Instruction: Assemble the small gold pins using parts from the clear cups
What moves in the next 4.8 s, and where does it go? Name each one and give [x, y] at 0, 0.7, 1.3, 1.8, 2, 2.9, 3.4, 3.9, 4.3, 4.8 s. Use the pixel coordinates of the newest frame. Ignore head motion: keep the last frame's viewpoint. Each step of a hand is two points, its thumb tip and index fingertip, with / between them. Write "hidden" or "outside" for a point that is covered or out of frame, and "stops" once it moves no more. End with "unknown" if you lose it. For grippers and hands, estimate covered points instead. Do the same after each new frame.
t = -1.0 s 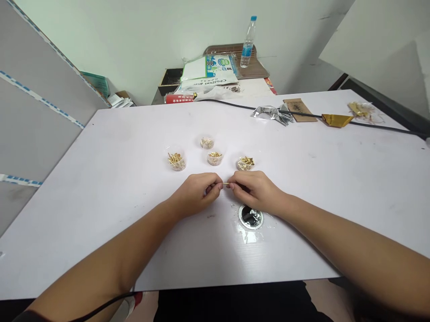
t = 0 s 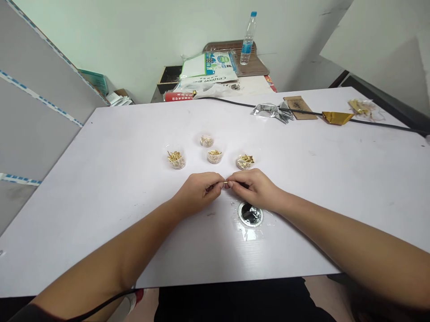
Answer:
small gold pin: [226, 182] [226, 182] [189, 151] [168, 144] hidden hidden hidden hidden hidden hidden
left hand: [219, 184]/[222, 192] [220, 184]/[220, 190] [182, 159]/[185, 163] [163, 146]/[162, 154] [161, 145]/[161, 153] [163, 143]/[156, 158] [180, 161]/[172, 137] [197, 132]/[205, 131] [210, 150]/[215, 153] [208, 149]/[211, 155]
right hand: [232, 183]/[227, 190] [234, 183]/[229, 190] [230, 184]/[224, 189] [229, 184]/[224, 191] [229, 184]/[224, 191] [229, 185]/[225, 194] [228, 185]/[227, 195] [229, 189]/[227, 196] [253, 163]/[244, 158] [250, 161]/[245, 159]

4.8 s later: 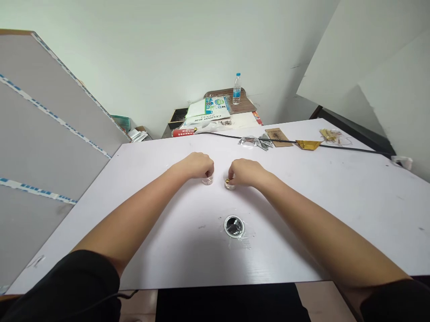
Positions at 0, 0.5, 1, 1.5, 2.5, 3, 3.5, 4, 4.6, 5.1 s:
thin gold pin insert: hidden [206, 172] [208, 182] [209, 193] [212, 192] stops
left hand: [202, 174]/[205, 178] [208, 172]/[209, 171] [212, 191]/[210, 196] [210, 187]/[209, 193] [214, 191]/[213, 193] stops
right hand: [234, 183]/[231, 181] [231, 175]/[229, 175] [217, 198]/[218, 198] [212, 194]/[216, 195] [214, 191]/[215, 192] [215, 190]/[216, 190] [215, 189]/[217, 190] [215, 191]/[215, 191] stops

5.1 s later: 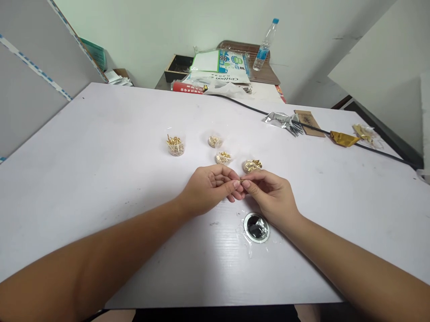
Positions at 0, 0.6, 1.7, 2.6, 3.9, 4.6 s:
left hand: [241, 185]/[238, 183] [238, 190]/[237, 187] [234, 190]/[236, 189] [231, 186]/[234, 188] [235, 185]/[236, 187] [234, 183]/[234, 186]

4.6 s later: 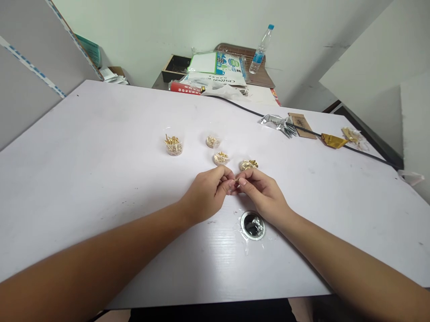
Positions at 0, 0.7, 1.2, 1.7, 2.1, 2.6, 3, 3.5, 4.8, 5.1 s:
thin gold pin insert: hidden hidden hidden [235, 180] [238, 185] [240, 190] stops
small gold pin sleeve: hidden hidden hidden [239, 181] [241, 185] [243, 189] stops
left hand: [232, 182]/[232, 185] [237, 181]/[233, 188] [237, 180]/[233, 186] [235, 178]/[233, 186] [235, 187]/[232, 193] [238, 192]/[237, 197] [238, 192]/[239, 198] [238, 194]/[237, 199] stops
right hand: [239, 180]/[239, 185] [243, 187]/[255, 196] [240, 190]/[251, 187] [241, 184]/[237, 181] [245, 182]/[241, 172] [246, 184]/[243, 175] [246, 184]/[243, 173] [244, 185]/[237, 176] [242, 186]/[247, 190] [241, 187]/[247, 191]

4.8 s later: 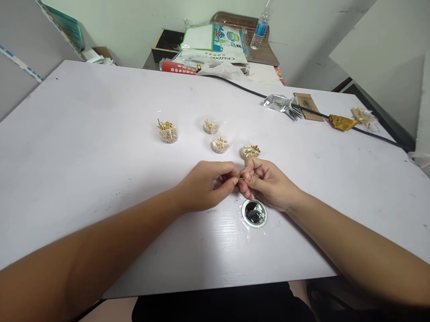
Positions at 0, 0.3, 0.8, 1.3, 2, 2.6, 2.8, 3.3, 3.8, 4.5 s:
left hand: [238, 185]/[239, 189] [237, 184]/[239, 189] [235, 183]/[237, 189] [234, 183]/[238, 188] [237, 183]/[240, 187] [235, 184]/[237, 189] [235, 184]/[237, 189] [235, 183]/[237, 189] [234, 181]/[237, 187] [235, 173]/[234, 179]
right hand: [242, 173]/[248, 177] [241, 174]/[248, 179] [241, 176]/[247, 179] [241, 179]/[247, 180] [244, 178]/[247, 179] [244, 177]/[248, 179] [243, 177]/[247, 179] [242, 176]/[247, 179] [242, 172]/[246, 177] [244, 170]/[241, 169]

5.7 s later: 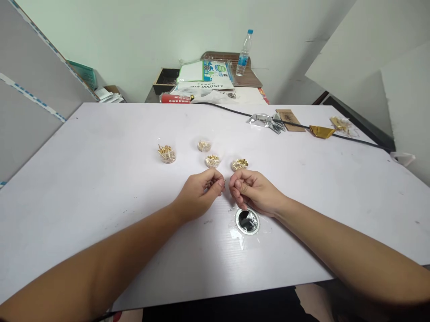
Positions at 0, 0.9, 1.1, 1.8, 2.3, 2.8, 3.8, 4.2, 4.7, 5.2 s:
left hand: [223, 182]/[221, 187] [224, 180]/[221, 187] [224, 181]/[222, 188] [224, 181]/[222, 188] [228, 186]/[228, 191] [228, 189]/[228, 194] [228, 191]/[229, 194] [229, 193]/[229, 196] [227, 193]/[226, 196] [226, 192]/[225, 196]

